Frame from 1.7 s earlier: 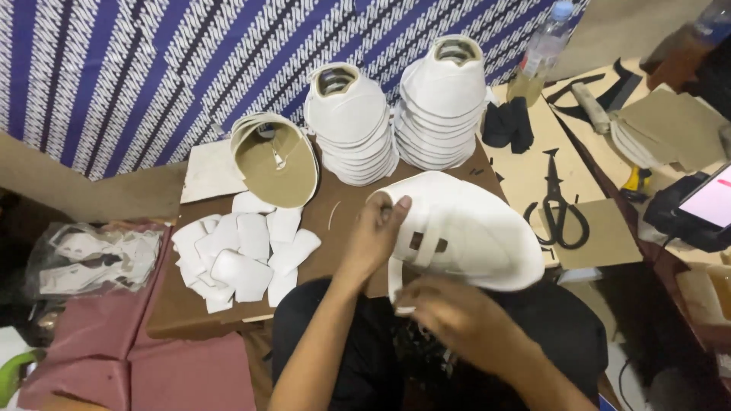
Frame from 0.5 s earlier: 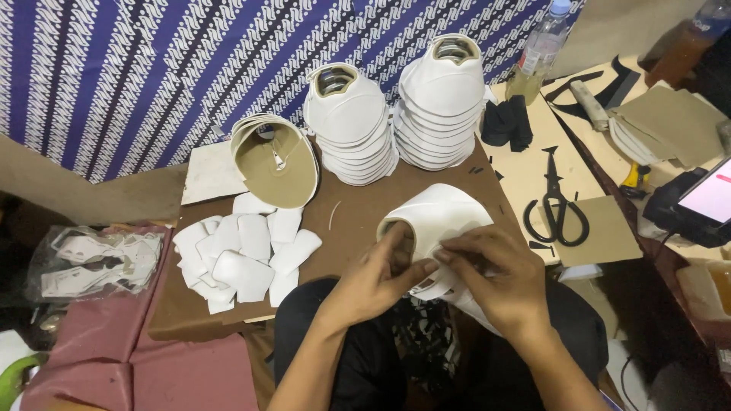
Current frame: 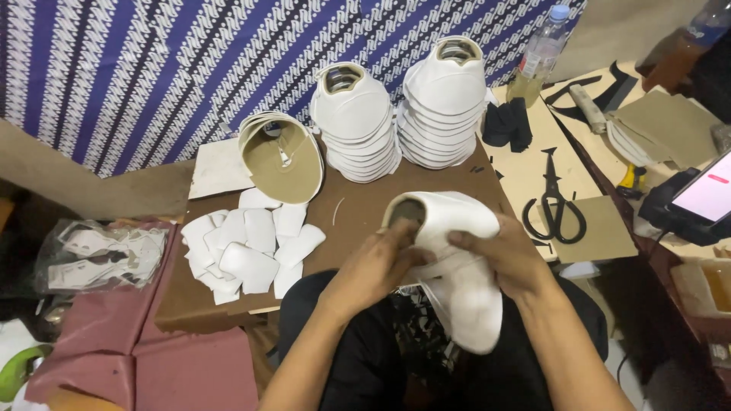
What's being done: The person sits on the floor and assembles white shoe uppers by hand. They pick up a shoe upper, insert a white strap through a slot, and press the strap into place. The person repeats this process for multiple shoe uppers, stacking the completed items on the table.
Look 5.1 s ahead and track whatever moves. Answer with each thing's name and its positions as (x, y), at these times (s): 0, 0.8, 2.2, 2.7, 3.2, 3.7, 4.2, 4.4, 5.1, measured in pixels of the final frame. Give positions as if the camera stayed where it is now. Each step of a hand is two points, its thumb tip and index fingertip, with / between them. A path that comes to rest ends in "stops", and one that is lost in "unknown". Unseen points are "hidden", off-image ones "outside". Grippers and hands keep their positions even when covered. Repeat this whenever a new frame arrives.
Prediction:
white shoe upper with straps: (453, 257) (425, 231) (334, 83) (342, 93) (349, 90) stops
white shoe upper with straps: (283, 161) (283, 161) (283, 161) (283, 161) (289, 158) (296, 158) (409, 174) (435, 168) (382, 201)
left hand: (430, 262)/(423, 245) (362, 221)/(405, 214) (304, 75)/(309, 83) (313, 87)/(319, 84) (242, 110)/(271, 128) (245, 116)/(250, 126) (332, 217)/(352, 192) (321, 205)/(358, 198) (421, 229)/(387, 198)
right hand: (438, 237)/(445, 219) (439, 302)/(429, 252) (335, 85)/(331, 59) (357, 83)/(351, 79) (407, 227)/(393, 202) (428, 290)/(417, 270) (479, 151)/(401, 139) (474, 174)/(451, 146) (419, 236)/(421, 221)

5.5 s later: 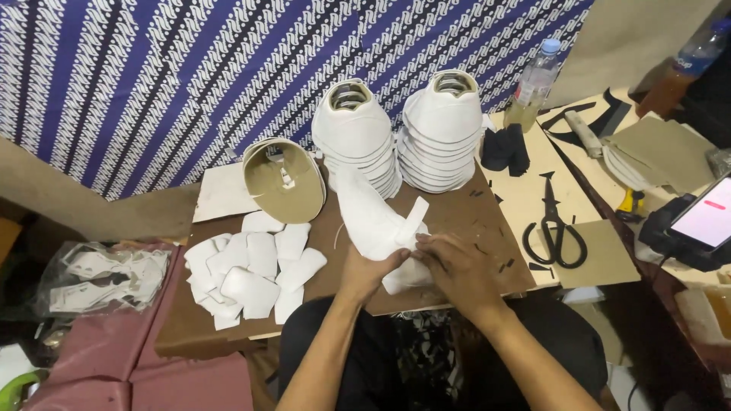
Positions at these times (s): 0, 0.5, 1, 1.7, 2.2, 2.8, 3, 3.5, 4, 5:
white shoe upper with straps: (382, 225) (375, 217) (391, 226) (386, 226) (385, 224) (403, 252) (402, 249) (373, 249) (411, 281) (397, 278)
left hand: (416, 253)/(378, 220) (421, 250)/(387, 216) (414, 256)/(391, 219) (403, 246)/(388, 268) (392, 239)/(387, 234) (363, 225)/(406, 227) (370, 226)/(406, 228) (382, 229)/(404, 227) (406, 244)/(414, 240) (397, 241)/(391, 225)
right hand: (416, 254)/(415, 249) (410, 243)/(413, 243) (504, 194)/(506, 192) (408, 249)/(409, 242) (479, 201)/(475, 204) (441, 172)/(433, 172) (462, 155)/(453, 143) (422, 237)/(426, 224) (417, 252)/(421, 223) (446, 251)/(447, 237)

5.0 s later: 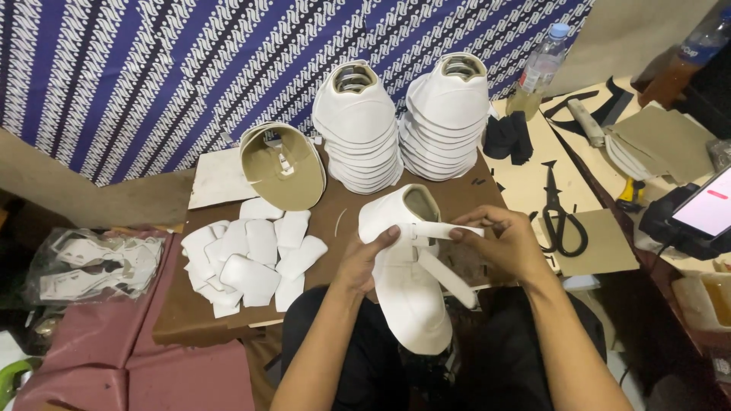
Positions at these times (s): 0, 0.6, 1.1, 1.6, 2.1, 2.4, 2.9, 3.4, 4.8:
white shoe upper with straps: (405, 265) (405, 266) (407, 273) (410, 266) (409, 269) (415, 274) (415, 280) (407, 253) (406, 283)
left hand: (403, 228)/(395, 212) (405, 228)/(392, 209) (406, 229)/(394, 213) (416, 231)/(399, 211) (403, 231)/(395, 212) (417, 236)/(410, 214) (417, 251)/(411, 229) (421, 237)/(394, 217) (357, 251)/(391, 230)
right hand: (452, 238)/(454, 224) (453, 242)/(455, 228) (452, 234)/(444, 221) (439, 237)/(440, 227) (448, 236)/(447, 220) (434, 247)/(434, 233) (435, 250)/(435, 238) (414, 261)/(414, 235) (444, 254)/(439, 239)

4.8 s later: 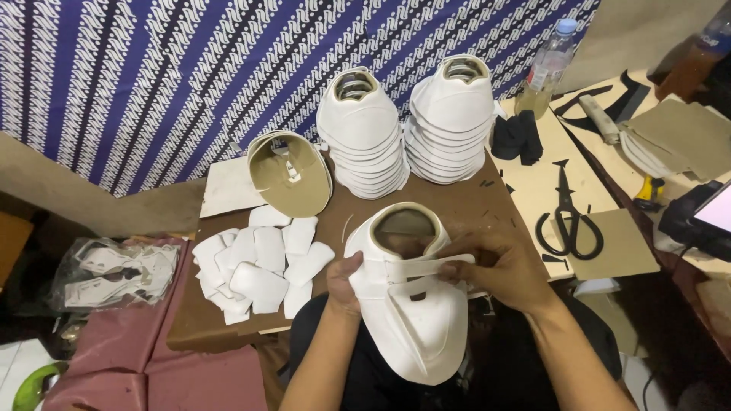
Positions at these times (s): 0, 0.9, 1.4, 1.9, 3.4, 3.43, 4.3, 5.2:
white shoe upper with straps: (409, 290) (463, 215) (467, 228) (469, 211) (458, 194) (458, 193) (449, 197) (436, 191)
left hand: (361, 258)/(394, 236) (382, 227)/(376, 220) (423, 208)/(410, 230) (416, 228)/(411, 226) (399, 225)/(409, 242) (398, 226)/(410, 242) (401, 228)/(406, 226) (392, 212)/(393, 219)
right hand: (446, 261)/(441, 245) (453, 240)/(446, 227) (442, 263)/(429, 259) (431, 261)/(436, 251) (434, 248)/(438, 236) (433, 250)/(439, 235) (418, 259)/(422, 246) (416, 248)/(424, 244)

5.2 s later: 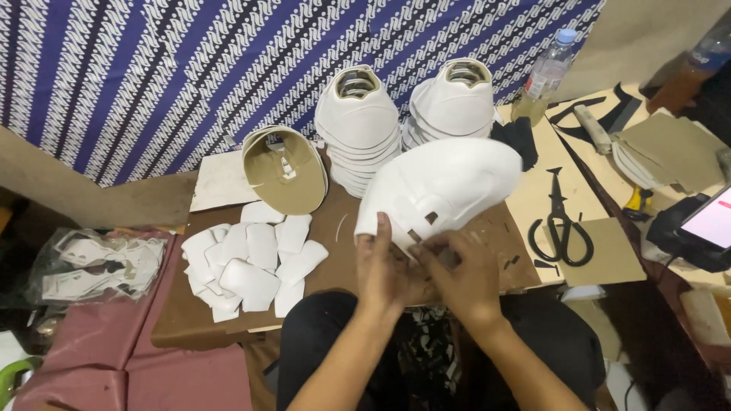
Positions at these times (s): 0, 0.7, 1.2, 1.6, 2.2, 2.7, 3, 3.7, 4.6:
white shoe upper with straps: (437, 196) (435, 221) (450, 274) (451, 272) (449, 273) (453, 277) (453, 283) (453, 285) (455, 269)
left hand: (394, 216)/(394, 222) (399, 235)/(389, 234) (426, 300)/(416, 266) (437, 290)/(419, 228) (432, 271)/(433, 255) (426, 285)/(412, 227) (425, 278)/(414, 221) (433, 274)/(424, 221) (424, 266)/(415, 227)
right hand: (416, 252)/(423, 248) (443, 255)/(445, 237) (497, 205)/(496, 207) (471, 217)/(483, 192) (449, 240)/(458, 211) (446, 244)/(458, 219) (442, 250)/(450, 219) (443, 250)/(441, 228) (446, 245)/(443, 230)

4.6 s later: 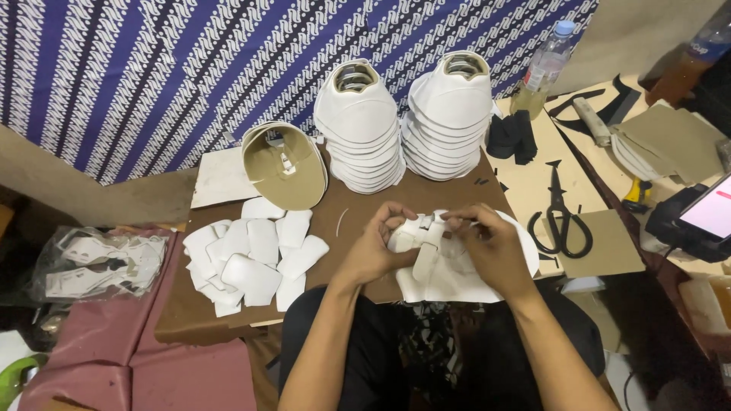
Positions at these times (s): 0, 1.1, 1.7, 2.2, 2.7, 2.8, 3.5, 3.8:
white shoe upper with straps: (455, 258) (469, 216) (446, 217) (435, 201) (440, 201) (441, 200) (446, 206) (432, 199)
left hand: (423, 256)/(414, 218) (425, 256)/(401, 236) (402, 226)/(402, 223) (414, 200)/(408, 199) (398, 201)/(414, 207) (403, 206)/(417, 213) (428, 220)/(424, 223) (404, 198)/(394, 196)
right hand: (445, 235)/(442, 220) (444, 231)/(430, 229) (422, 265)/(407, 259) (423, 246)/(421, 231) (419, 236)/(428, 229) (421, 234)/(431, 228) (419, 238)/(424, 235) (416, 243)/(416, 230)

